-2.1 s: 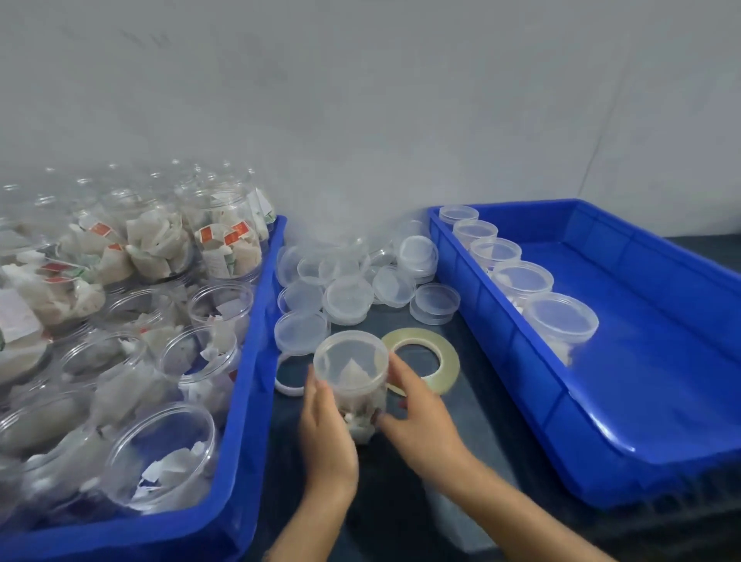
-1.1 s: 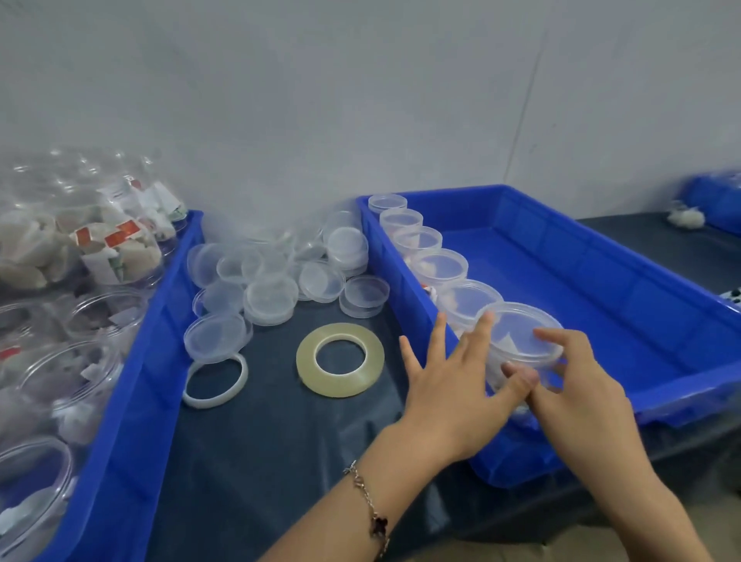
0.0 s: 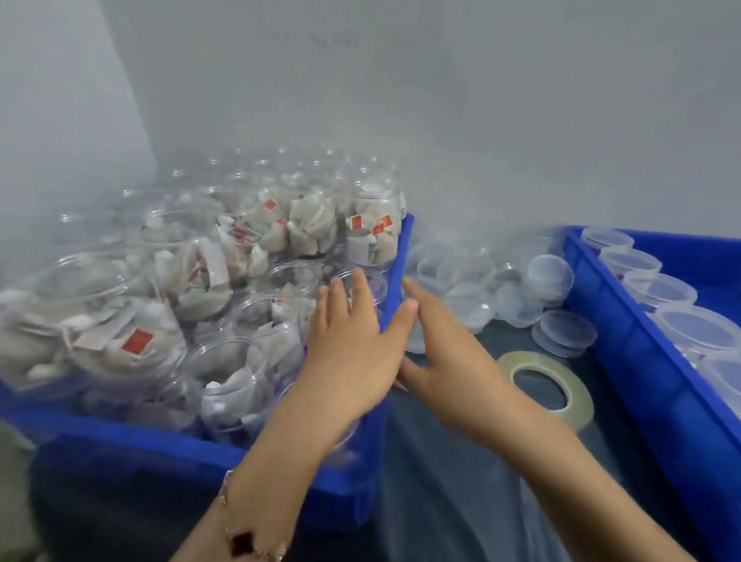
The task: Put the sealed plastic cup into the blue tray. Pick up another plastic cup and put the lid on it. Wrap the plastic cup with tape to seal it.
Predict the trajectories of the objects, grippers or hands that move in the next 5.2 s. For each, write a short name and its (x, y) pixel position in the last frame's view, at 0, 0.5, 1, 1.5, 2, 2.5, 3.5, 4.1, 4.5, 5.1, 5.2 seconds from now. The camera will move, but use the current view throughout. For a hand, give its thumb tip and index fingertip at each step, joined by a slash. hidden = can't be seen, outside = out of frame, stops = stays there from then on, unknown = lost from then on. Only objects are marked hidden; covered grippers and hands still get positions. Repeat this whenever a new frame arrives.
clear plastic cup of tea bags with red tags: (372, 229) (374, 213) (375, 210) (457, 247) (484, 370) (478, 372) (478, 378) (473, 371) (476, 388) stops
round translucent plastic lid: (567, 328) (567, 328) (567, 328) (567, 328) (567, 328) (561, 327) (482, 352) (476, 350) stops
left hand: (407, 297)/(351, 259) (408, 221)/(341, 219) (407, 216)/(337, 214) (513, 242)/(442, 262) (516, 399)/(461, 372) (512, 410)/(457, 363) (521, 403)/(453, 358) (501, 396)/(471, 376) (520, 407)/(453, 358) (509, 409)/(460, 362) (519, 407)/(458, 360)
right hand: (373, 348)/(393, 269) (366, 253)/(399, 226) (366, 243)/(374, 218) (475, 233)/(474, 265) (475, 401)/(488, 382) (569, 337)/(564, 325) (474, 329)/(471, 312) (439, 350)/(471, 326) (436, 340)/(438, 313) (431, 341)/(439, 324) (440, 345)/(434, 307)

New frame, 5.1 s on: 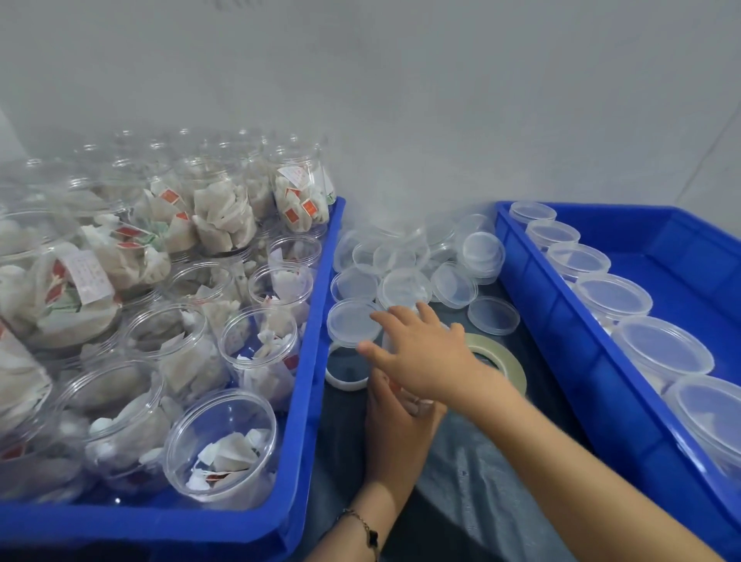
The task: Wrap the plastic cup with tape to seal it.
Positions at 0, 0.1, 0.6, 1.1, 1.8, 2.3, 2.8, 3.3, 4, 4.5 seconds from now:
clear plastic cup of tea bags with red tags: (412, 386) (412, 381) (406, 377) (419, 369) (395, 365) (420, 374) stops
round translucent plastic lid: (409, 343) (405, 341) (404, 347) (420, 346) (393, 342) (421, 346) stops
roll of yellowish clear tape: (491, 369) (491, 369) (491, 369) (490, 375) (537, 409) (544, 436) (546, 440) (519, 438) (569, 390) (561, 381)
left hand: (443, 398)/(394, 354) (452, 396)/(392, 352) (440, 398)/(402, 365) (456, 398)/(386, 351) (432, 386)/(367, 359) (478, 435)/(462, 400) (464, 428)/(464, 431) (427, 423)/(424, 440) (391, 383)/(387, 389) (396, 379)/(391, 389)
right hand: (359, 338)/(369, 317) (363, 345)/(360, 301) (373, 350)/(371, 328) (449, 413)/(456, 370) (486, 424)/(517, 425) (489, 447)/(505, 447) (489, 455)/(504, 455) (485, 466)/(490, 424) (529, 402)/(537, 371) (523, 400)/(539, 375)

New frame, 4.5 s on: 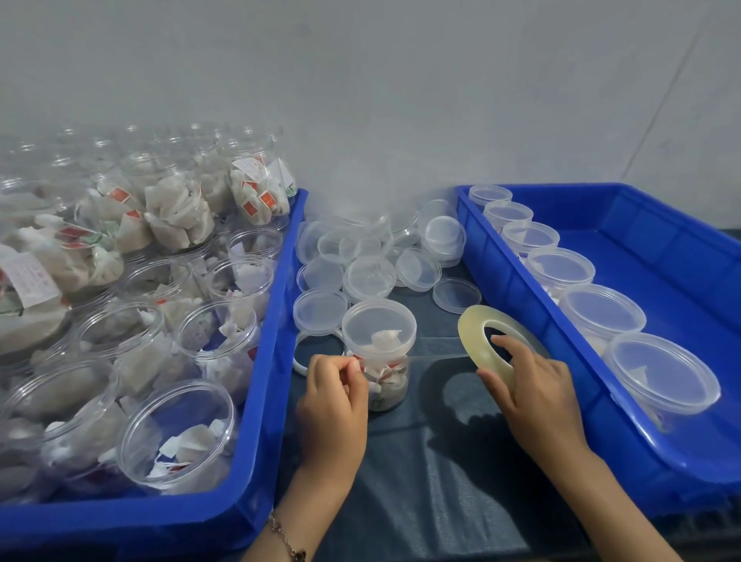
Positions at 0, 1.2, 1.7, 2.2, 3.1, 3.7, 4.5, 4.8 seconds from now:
roll of yellowish clear tape: (501, 345) (496, 346) (495, 347) (486, 319) (439, 305) (441, 291) (429, 300) (456, 325)
left hand: (353, 358)/(351, 370) (351, 361)/(349, 364) (336, 355)/(316, 352) (418, 349)/(393, 316) (396, 344)/(405, 326) (423, 342)/(400, 291) (417, 352)/(423, 323) (372, 356)/(401, 327)
right hand: (478, 370)/(493, 346) (470, 369)/(491, 348) (465, 366)/(489, 349) (458, 335)/(483, 321) (409, 320)/(437, 311) (458, 311)/(442, 292) (429, 322)/(426, 302) (455, 356)/(449, 328)

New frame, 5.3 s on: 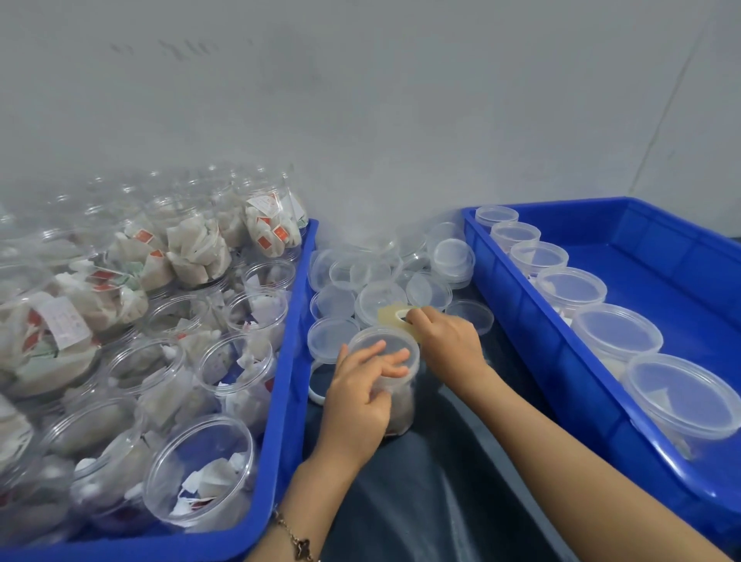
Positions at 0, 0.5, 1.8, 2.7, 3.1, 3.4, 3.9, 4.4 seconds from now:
clear plastic cup of tea bags with red tags: (384, 382) (389, 368) (390, 371) (413, 409) (414, 408) (409, 413) stops
round translucent plastic lid: (383, 353) (385, 349) (387, 350) (416, 362) (414, 363) (409, 368) (407, 367) (405, 364)
roll of yellowish clear tape: (405, 317) (420, 334) (420, 335) (442, 313) (430, 326) (446, 344) (483, 352) (483, 341)
left hand: (377, 390)/(407, 363) (448, 373)/(399, 303) (415, 371)/(397, 332) (464, 383)/(453, 363) (448, 385)/(446, 325) (442, 389)/(454, 341) (450, 384)/(442, 363) (439, 368)/(408, 338)
right hand: (424, 346)/(419, 328) (441, 361)/(434, 342) (435, 362)/(431, 344) (466, 337)/(452, 326) (448, 342)/(431, 325) (449, 363)/(430, 298) (451, 379)/(462, 309) (430, 360)/(426, 316)

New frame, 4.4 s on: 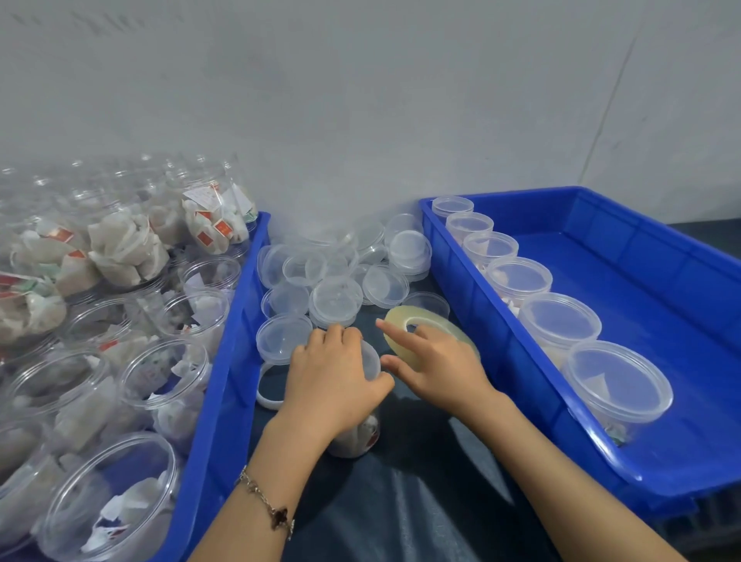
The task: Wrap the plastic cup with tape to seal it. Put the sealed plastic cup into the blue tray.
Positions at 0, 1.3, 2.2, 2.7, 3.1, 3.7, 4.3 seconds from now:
clear plastic cup of tea bags: (615, 392) (615, 392) (615, 392) (615, 392) (615, 392) (619, 378) (635, 415)
clear plastic cup of tea bags with red tags: (353, 411) hidden (475, 304) outside outside (683, 390) (674, 374)
round translucent plastic lid: (353, 363) hidden (472, 279) outside outside (686, 362) (675, 363)
roll of yellowish clear tape: (430, 336) (425, 352) (416, 365) stops
left hand: (387, 365)/(358, 335) (402, 350)/(391, 348) (480, 308)/(456, 259) outside outside (671, 407)/(665, 353) (652, 435)/(698, 395)
right hand: (379, 357)/(376, 312) (384, 383)/(386, 375) (445, 334)/(472, 270) outside unknown

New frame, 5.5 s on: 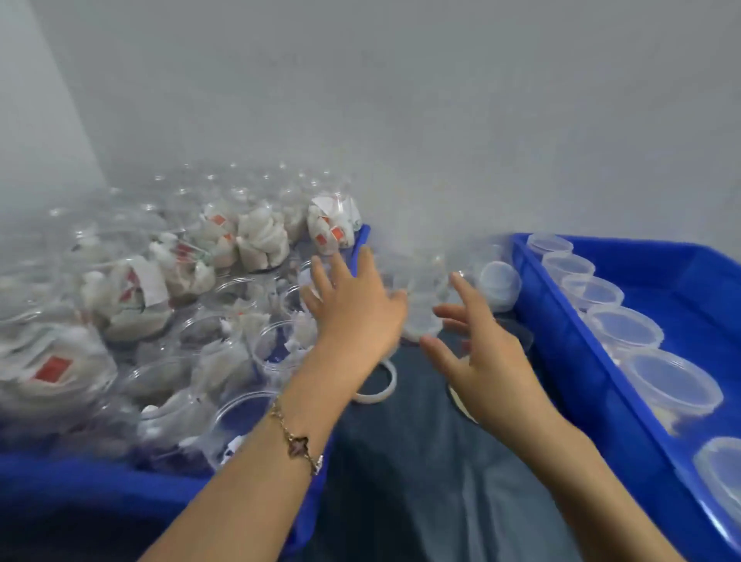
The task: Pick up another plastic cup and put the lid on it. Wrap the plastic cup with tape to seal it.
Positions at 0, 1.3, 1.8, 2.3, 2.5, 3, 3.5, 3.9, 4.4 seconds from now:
clear plastic cup of tea bags: (262, 232) (385, 251) (430, 353) (432, 367) (432, 369) (432, 371) (426, 375) (423, 368) (424, 368)
round translucent plastic lid: (513, 335) (513, 335) (513, 335) (505, 331) (499, 339) (455, 324) (424, 347) stops
left hand: (392, 285)/(357, 238) (417, 251)/(372, 237) (468, 362)/(407, 354) (468, 386)/(409, 363) (468, 392)/(403, 361) (465, 390)/(400, 359) (463, 397)/(402, 361) (447, 392)/(411, 370) (445, 390)/(410, 364)
right hand: (415, 336)/(445, 268) (365, 313)/(391, 247) (487, 392)/(482, 350) (498, 343)/(492, 343) (499, 344)/(496, 344) (460, 289)/(461, 306) (394, 364)/(389, 326) (389, 345)/(423, 358) (396, 346)/(407, 332)

